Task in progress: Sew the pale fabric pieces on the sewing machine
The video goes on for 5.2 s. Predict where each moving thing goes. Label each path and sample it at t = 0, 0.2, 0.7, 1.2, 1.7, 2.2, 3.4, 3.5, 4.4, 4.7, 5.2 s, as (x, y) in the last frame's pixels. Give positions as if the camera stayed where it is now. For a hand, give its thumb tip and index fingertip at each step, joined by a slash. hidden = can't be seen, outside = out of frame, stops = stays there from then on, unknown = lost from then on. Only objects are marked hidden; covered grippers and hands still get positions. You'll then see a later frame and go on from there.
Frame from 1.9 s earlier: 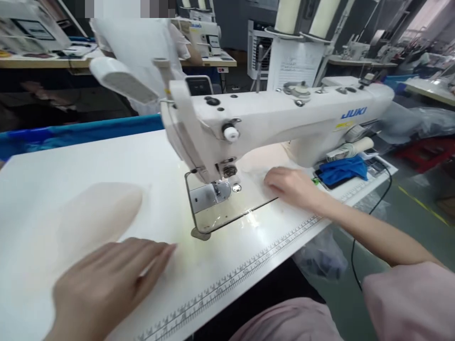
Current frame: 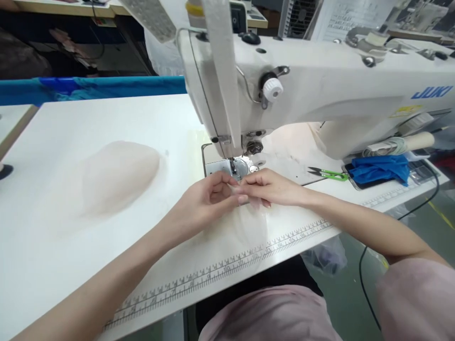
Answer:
sheer pale pink fabric piece: (245, 210) (249, 205) (241, 208) (244, 212) (240, 213) (242, 210) (239, 216) (240, 217) (242, 213) (242, 208) (242, 202)
left hand: (246, 195)/(240, 189) (245, 194)/(239, 185) (233, 193)/(236, 193) (235, 195)/(238, 197) (235, 197)/(236, 196) (234, 196)/(236, 198) (236, 201)/(238, 195) (236, 202)/(242, 194) (227, 198)/(226, 206) (229, 193)/(228, 181) (231, 197)/(238, 187)
right hand: (235, 191)/(248, 204) (244, 192)/(243, 195) (244, 193)/(241, 190) (246, 195)/(242, 193) (247, 195)/(242, 197) (246, 194)/(240, 190) (251, 199)/(239, 202) (253, 201)/(241, 204) (239, 190)/(240, 194) (241, 181)/(239, 187) (246, 182)/(240, 177)

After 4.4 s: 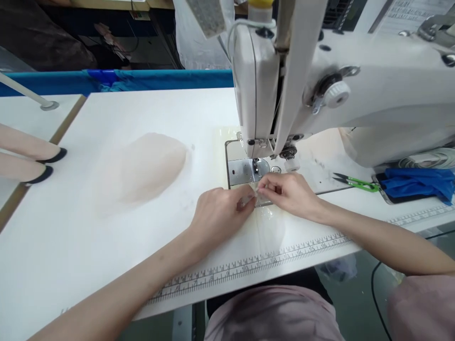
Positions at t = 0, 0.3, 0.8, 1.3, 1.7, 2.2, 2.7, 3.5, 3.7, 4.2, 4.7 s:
sheer pale pink fabric piece: (263, 213) (263, 208) (264, 202) (263, 199) (263, 196) (261, 196) (263, 200) (259, 180) (259, 182) (261, 194) (260, 190)
left hand: (249, 196)/(246, 204) (251, 192)/(252, 180) (253, 196)/(261, 186) (255, 195)/(263, 181) (256, 195)/(261, 181) (256, 192)/(262, 178) (258, 231)/(258, 216) (262, 185)/(248, 192) (261, 183)/(251, 199) (255, 210)/(267, 201) (255, 209)/(265, 195)
right hand: (261, 189)/(261, 193) (263, 180)/(260, 186) (269, 182)/(262, 176) (266, 182)/(265, 179) (266, 182)/(263, 176) (265, 181)/(263, 175) (276, 214)/(275, 210) (277, 173)/(268, 175) (278, 177)/(267, 177) (276, 197)/(273, 204) (275, 193)/(270, 198)

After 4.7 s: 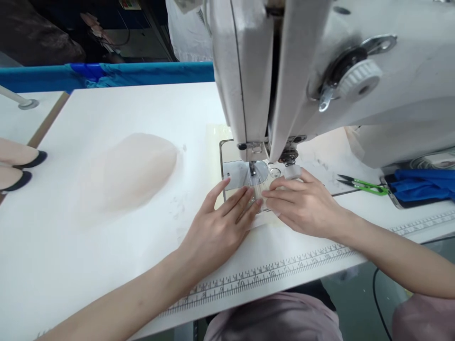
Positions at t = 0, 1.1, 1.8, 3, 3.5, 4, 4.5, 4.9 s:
sheer pale pink fabric piece: (258, 197) (255, 193) (257, 193) (255, 189) (255, 189) (254, 186) (251, 185) (256, 186)
left hand: (252, 217)/(263, 202) (251, 193)/(257, 190) (249, 208)/(263, 195) (248, 197)/(261, 185) (247, 192)/(259, 181) (248, 192)/(250, 170) (242, 192)/(258, 183) (253, 198)/(256, 185)
right hand: (274, 200)/(269, 205) (264, 187)/(260, 190) (269, 192)/(263, 198) (266, 190)/(260, 185) (265, 187)/(262, 181) (265, 187)/(264, 184) (268, 197)/(254, 198) (271, 187)/(264, 187)

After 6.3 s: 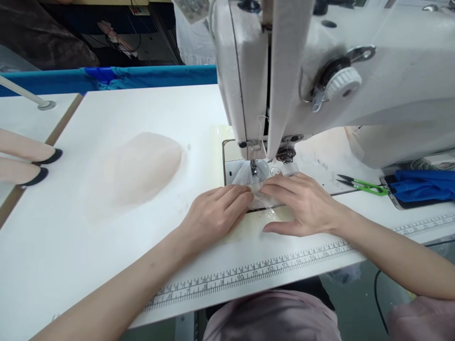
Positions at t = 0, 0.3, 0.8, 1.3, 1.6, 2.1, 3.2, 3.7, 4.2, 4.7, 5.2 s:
sheer pale pink fabric piece: (255, 187) (258, 185) (257, 183) (255, 179) (255, 177) (255, 178) (254, 169) (245, 188) (246, 214) (248, 217) (252, 215)
left hand: (246, 202)/(253, 198) (254, 207)/(262, 192) (250, 208)/(258, 192) (248, 206)/(263, 193) (248, 202)/(259, 189) (252, 207)/(259, 193) (252, 192)/(255, 174) (255, 220)/(275, 214) (242, 195)/(239, 197) (245, 200)/(248, 193) (239, 200)/(248, 193)
right hand: (261, 226)/(260, 192) (272, 195)/(264, 199) (272, 195)/(266, 201) (270, 192)/(262, 192) (269, 191)/(261, 191) (270, 194)/(260, 192) (278, 178)/(267, 178) (284, 173)/(267, 173) (255, 210)/(256, 194) (257, 215)/(256, 198) (262, 201)/(263, 192)

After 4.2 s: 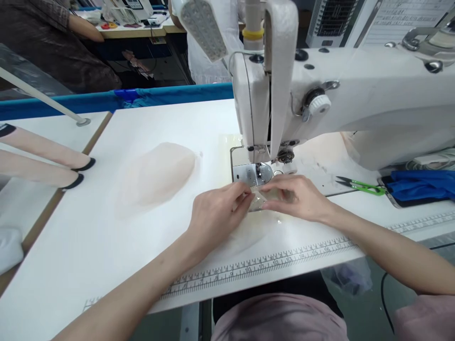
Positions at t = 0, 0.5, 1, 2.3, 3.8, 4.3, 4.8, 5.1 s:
sheer pale pink fabric piece: (252, 210) (254, 212) (258, 210) (254, 226) (256, 221) (258, 222) (258, 226) (258, 233)
left hand: (248, 194)/(246, 196) (252, 197)/(254, 192) (246, 197)/(254, 192) (261, 201)/(243, 209) (260, 194)/(257, 200) (258, 194)/(253, 206) (260, 201)/(262, 203) (258, 207)/(266, 204)
right hand: (260, 207)/(260, 194) (262, 210)/(260, 195) (266, 198)/(266, 191) (266, 200)/(264, 194) (264, 200)/(261, 195) (261, 201)/(263, 199) (266, 200)/(263, 201) (268, 209)/(267, 211)

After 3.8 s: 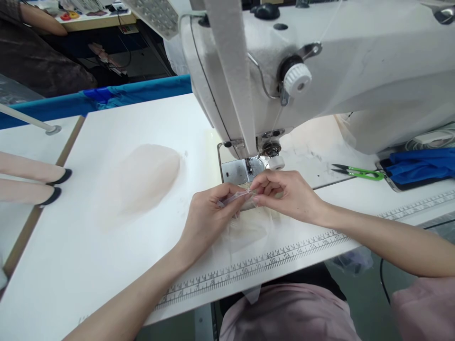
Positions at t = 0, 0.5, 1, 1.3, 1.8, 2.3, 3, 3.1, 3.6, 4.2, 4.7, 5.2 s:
sheer pale pink fabric piece: (247, 223) (249, 224) (250, 229) (249, 236) (254, 235) (253, 238) (255, 216) (252, 213) (256, 206) (255, 196) (255, 194) (256, 192)
left hand: (250, 193)/(248, 199) (247, 193)/(244, 206) (251, 200)/(253, 203) (247, 208)/(255, 204) (248, 213)/(254, 213) (251, 218)/(259, 219) (246, 201)/(250, 190) (247, 205)/(257, 198) (249, 204)/(260, 191) (251, 203)/(257, 184) (253, 198)/(253, 178) (255, 197)/(254, 177)
right hand: (255, 199)/(251, 194) (250, 201)/(253, 199) (255, 199)/(253, 202) (259, 210)/(257, 211) (262, 215)/(264, 222) (265, 222)/(265, 231) (258, 186)/(259, 191) (257, 185)/(260, 189) (269, 189)/(255, 189) (268, 189)/(255, 186) (267, 186)/(255, 180) (269, 186)/(256, 178)

